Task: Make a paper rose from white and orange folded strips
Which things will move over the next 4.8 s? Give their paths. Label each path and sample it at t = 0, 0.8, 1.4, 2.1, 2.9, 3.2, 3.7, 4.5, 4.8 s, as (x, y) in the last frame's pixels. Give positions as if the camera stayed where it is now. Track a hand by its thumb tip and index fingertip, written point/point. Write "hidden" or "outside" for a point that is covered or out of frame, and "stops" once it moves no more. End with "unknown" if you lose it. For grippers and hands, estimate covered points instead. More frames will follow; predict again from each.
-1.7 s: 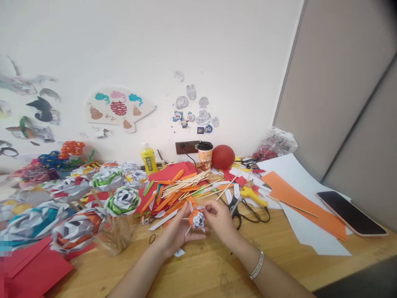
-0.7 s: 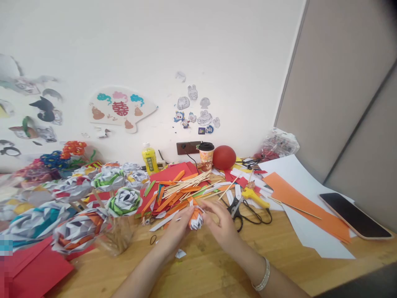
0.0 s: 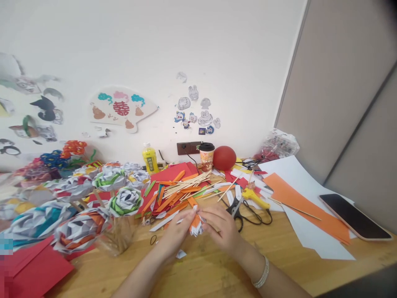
white and orange paper rose: (196, 225) (197, 229) (200, 233) (201, 240) (196, 230) (194, 233) (194, 222) stops
left hand: (196, 212)/(202, 213) (199, 212)/(201, 219) (201, 219)/(205, 215) (202, 226)/(197, 229) (201, 213)/(202, 222) (202, 215)/(198, 228) (198, 208)/(199, 222) (195, 208)/(198, 211) (194, 210)/(198, 208)
right hand: (204, 226)/(196, 216) (204, 214)/(200, 209) (201, 219)/(205, 216) (199, 227)/(202, 224) (201, 218)/(200, 218) (201, 222)/(198, 224) (203, 215)/(197, 214) (197, 232)/(192, 210) (201, 230)/(195, 208)

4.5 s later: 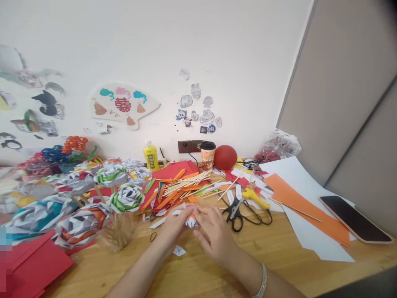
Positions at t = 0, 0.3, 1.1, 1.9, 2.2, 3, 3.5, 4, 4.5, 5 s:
white and orange paper rose: (192, 220) (193, 221) (197, 232) (198, 232) (198, 231) (199, 234) (200, 233) (201, 240) (199, 238) (199, 226)
left hand: (195, 207)/(198, 210) (195, 209)/(199, 207) (199, 210)/(202, 221) (200, 218)/(205, 216) (202, 216)/(201, 209) (204, 222)/(205, 225) (201, 219)/(197, 219) (202, 224)/(198, 226) (198, 225)/(197, 228) (199, 210)/(203, 220)
right hand: (198, 231)/(193, 209) (201, 228)/(196, 207) (200, 218)/(196, 218) (200, 218)/(198, 216) (201, 219)/(199, 215) (201, 216)/(204, 217) (201, 217)/(201, 215) (199, 225)/(201, 222) (199, 225)/(200, 224) (204, 212)/(204, 207)

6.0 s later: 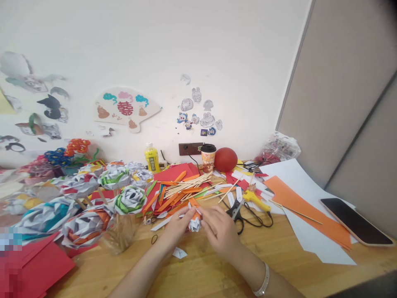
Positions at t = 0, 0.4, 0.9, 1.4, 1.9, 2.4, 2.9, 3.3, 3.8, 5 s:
white and orange paper rose: (195, 223) (194, 222) (196, 221) (196, 225) (197, 225) (198, 226) (199, 226) (200, 232) (197, 229) (199, 225)
left hand: (198, 207)/(197, 217) (196, 205)/(197, 211) (196, 210)/(199, 209) (196, 213)/(200, 204) (197, 210)/(201, 211) (199, 214)/(200, 213) (199, 217)/(199, 217) (203, 215)/(201, 218) (202, 215)/(203, 218) (203, 212)/(205, 207)
right hand: (205, 222)/(197, 209) (200, 228)/(193, 210) (200, 229)/(195, 213) (201, 233)/(197, 217) (201, 224)/(198, 211) (203, 215)/(200, 212) (202, 218)/(196, 212) (202, 216)/(204, 217) (204, 214)/(203, 215) (201, 218)/(201, 215)

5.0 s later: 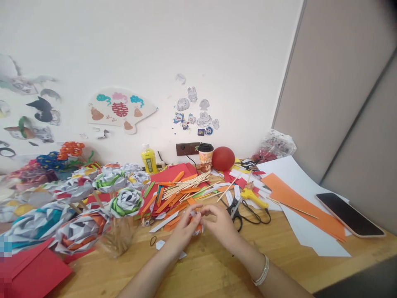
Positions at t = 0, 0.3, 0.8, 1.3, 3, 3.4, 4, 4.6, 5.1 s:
white and orange paper rose: (197, 225) (198, 226) (200, 238) (199, 236) (196, 224) (198, 225) (197, 224) (187, 215) (190, 219)
left hand: (201, 213)/(203, 207) (201, 216)/(202, 214) (202, 223)/(200, 226) (201, 220)/(198, 225) (198, 212)/(199, 215) (199, 214)/(200, 220) (199, 212)/(198, 221) (196, 207)/(194, 208) (198, 212)/(198, 208)
right hand: (199, 219)/(200, 216) (201, 218)/(202, 215) (201, 225)/(201, 220) (200, 221)/(202, 221) (203, 216)/(198, 212) (205, 215)/(202, 219) (204, 213)/(201, 216) (198, 231)/(193, 211) (208, 222)/(198, 215)

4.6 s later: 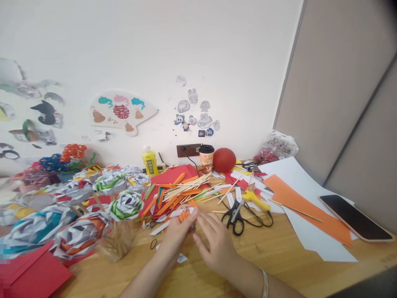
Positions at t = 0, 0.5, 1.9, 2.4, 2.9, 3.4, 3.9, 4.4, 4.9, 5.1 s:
white and orange paper rose: (188, 218) (191, 222) (197, 224) (199, 223) (199, 223) (199, 223) (203, 227) (204, 233) (205, 242) (202, 241)
left hand: (197, 210)/(195, 211) (198, 215)/(198, 211) (201, 222)/(201, 209) (201, 217)/(203, 215) unknown
right hand: (199, 234)/(194, 214) (209, 226)/(199, 218) (206, 222)/(200, 218) (210, 210)/(208, 202) (337, 206)/(350, 199) (231, 198)/(230, 186) (202, 214)/(200, 213) (201, 217)/(202, 220) (200, 224)/(201, 223) (201, 226)/(201, 224)

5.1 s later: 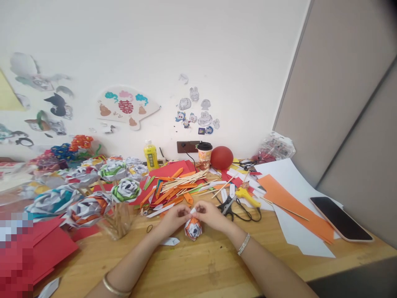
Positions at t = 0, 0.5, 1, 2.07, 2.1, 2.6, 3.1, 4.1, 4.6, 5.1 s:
white and orange paper rose: (193, 228) (195, 224) (188, 216) (188, 212) (189, 212) (189, 213) (189, 214) (197, 224) stops
left hand: (195, 216)/(192, 218) (194, 211)/(193, 215) (193, 204)/(193, 215) (188, 201)/(193, 208) (188, 201)/(194, 209) (189, 201)/(194, 211) (194, 206)/(193, 211) (195, 214)/(194, 218) (196, 214)/(197, 218) (196, 214)/(199, 216)
right hand: (193, 216)/(193, 214) (194, 210)/(196, 210) (197, 208)/(194, 205) (196, 204)/(196, 209) (197, 204)/(196, 209) (197, 204)/(198, 210) (197, 205)/(195, 210) (196, 211)/(194, 214) (198, 213)/(200, 215) (198, 212)/(200, 215)

